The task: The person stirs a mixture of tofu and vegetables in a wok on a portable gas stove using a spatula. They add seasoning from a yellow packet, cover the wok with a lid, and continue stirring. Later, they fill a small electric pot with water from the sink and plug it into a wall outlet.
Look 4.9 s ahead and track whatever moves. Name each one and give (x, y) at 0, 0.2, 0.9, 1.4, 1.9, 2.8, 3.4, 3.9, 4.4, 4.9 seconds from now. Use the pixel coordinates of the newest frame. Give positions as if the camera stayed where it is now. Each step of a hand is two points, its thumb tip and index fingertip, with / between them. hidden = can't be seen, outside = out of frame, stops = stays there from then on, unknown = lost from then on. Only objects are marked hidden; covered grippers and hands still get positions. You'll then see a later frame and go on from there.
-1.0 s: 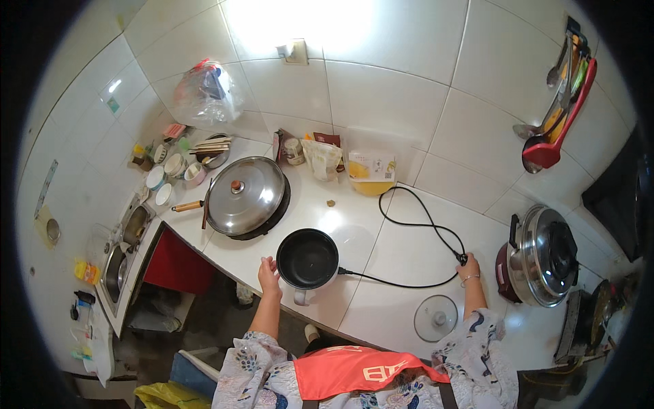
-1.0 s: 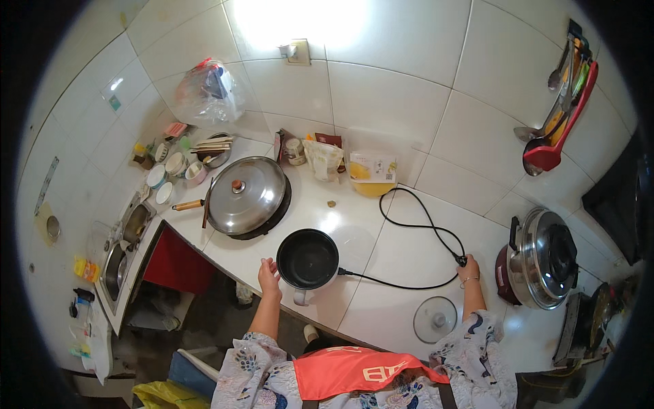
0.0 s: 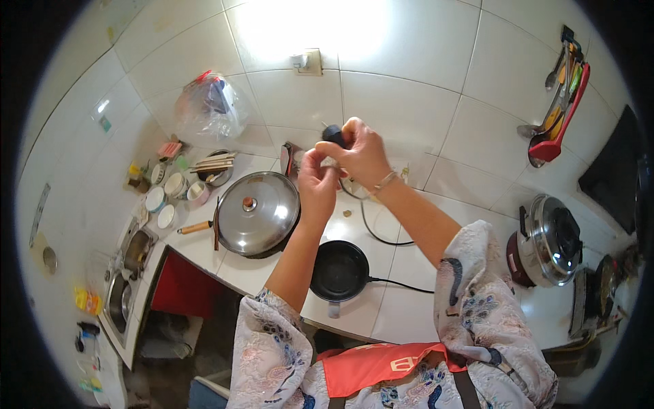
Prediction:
black power plug with cord: (333, 136) (297, 138) (292, 87) (294, 78) (293, 74) (294, 73) (295, 73) (297, 72) stops
left hand: (333, 165)/(329, 154) (301, 152)/(301, 144) (302, 88)/(293, 92) (296, 80)/(294, 82) (296, 77)/(293, 81) (297, 77)/(291, 80) (297, 76)/(292, 78) (302, 72)/(293, 76) (298, 90)/(285, 89) (300, 66)/(286, 68)
right hand: (323, 146)/(349, 144) (300, 144)/(308, 144) (423, 241)/(430, 227) (429, 252)/(434, 243) (400, 247)/(404, 234) (358, 277)/(368, 255) (359, 282)/(368, 260) (363, 283)/(374, 259) (370, 293)/(382, 270) (372, 297)/(383, 276)

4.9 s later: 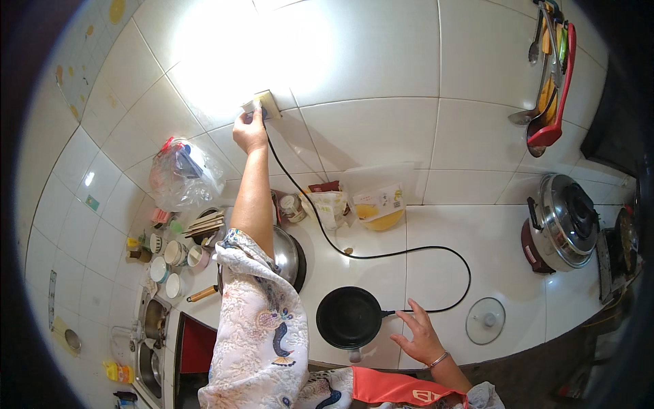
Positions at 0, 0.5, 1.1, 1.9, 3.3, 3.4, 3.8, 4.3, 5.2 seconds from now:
small electric pot with black interior: (348, 318) (348, 318) (348, 318) (348, 318) (370, 295) (370, 295) (364, 301) stops
small round glass lid: (485, 320) (485, 320) (485, 320) (485, 320) (485, 320) (485, 320) (485, 320) (484, 311) (351, 315)
left hand: (259, 108)/(246, 113) (257, 108)/(245, 113) (256, 112)/(241, 118) (309, 338)/(307, 331) (346, 319)/(347, 318) (349, 321)/(346, 318) (347, 334)/(343, 331) (353, 339)/(355, 339) (353, 337)/(359, 339)
right hand: (392, 337)/(400, 313) (393, 335)/(401, 311) (392, 336)/(400, 312) (389, 321)/(390, 309) (392, 293)/(390, 278) (392, 292)/(390, 277) (445, 306)/(453, 294) (489, 307)/(496, 299) (359, 314)/(355, 303)

